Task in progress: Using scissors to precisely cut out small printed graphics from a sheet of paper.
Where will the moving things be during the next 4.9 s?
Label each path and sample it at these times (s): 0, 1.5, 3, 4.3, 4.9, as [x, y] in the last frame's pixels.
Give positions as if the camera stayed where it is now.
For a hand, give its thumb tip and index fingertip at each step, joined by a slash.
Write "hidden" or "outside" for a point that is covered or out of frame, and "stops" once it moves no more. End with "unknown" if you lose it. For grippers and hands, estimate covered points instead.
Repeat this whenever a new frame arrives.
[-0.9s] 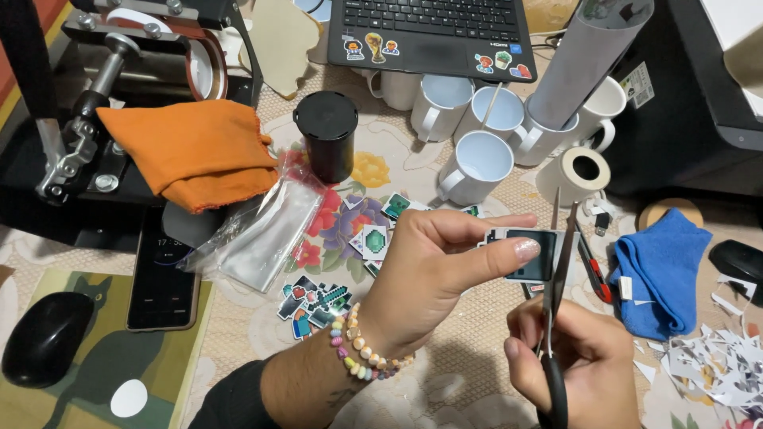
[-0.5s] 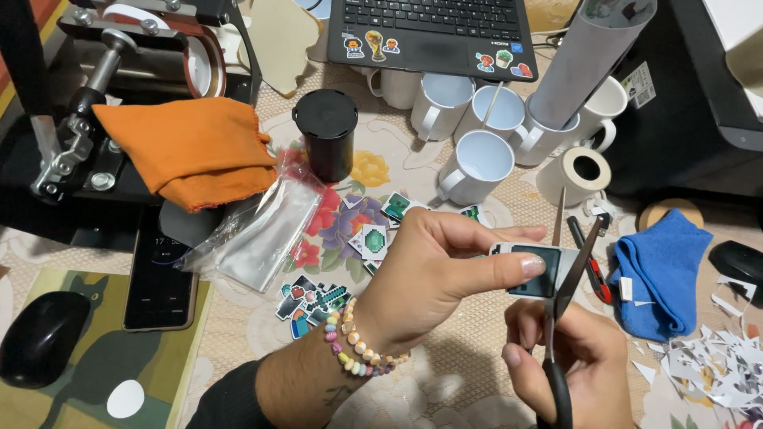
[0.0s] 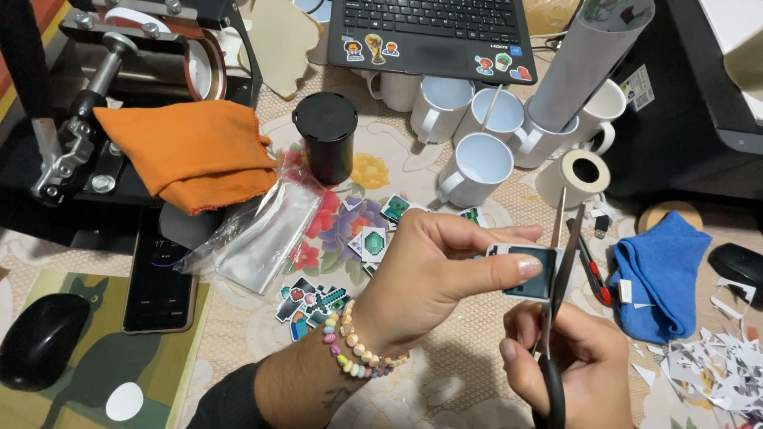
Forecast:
black-handled scissors: [547, 316] [556, 316] [547, 309] [552, 319] [560, 326]
dark teal printed sticker cutout: [526, 271] [535, 285] [526, 280] [528, 293] [533, 309]
left hand: [532, 271]/[522, 274] [541, 282]/[538, 283] [534, 275]/[508, 291] [534, 288]/[512, 298] [540, 307]/[519, 311]
right hand: [502, 343]/[530, 353] [508, 338]/[514, 335] [502, 327]/[520, 328] [511, 338]/[526, 343] [519, 354]/[540, 364]

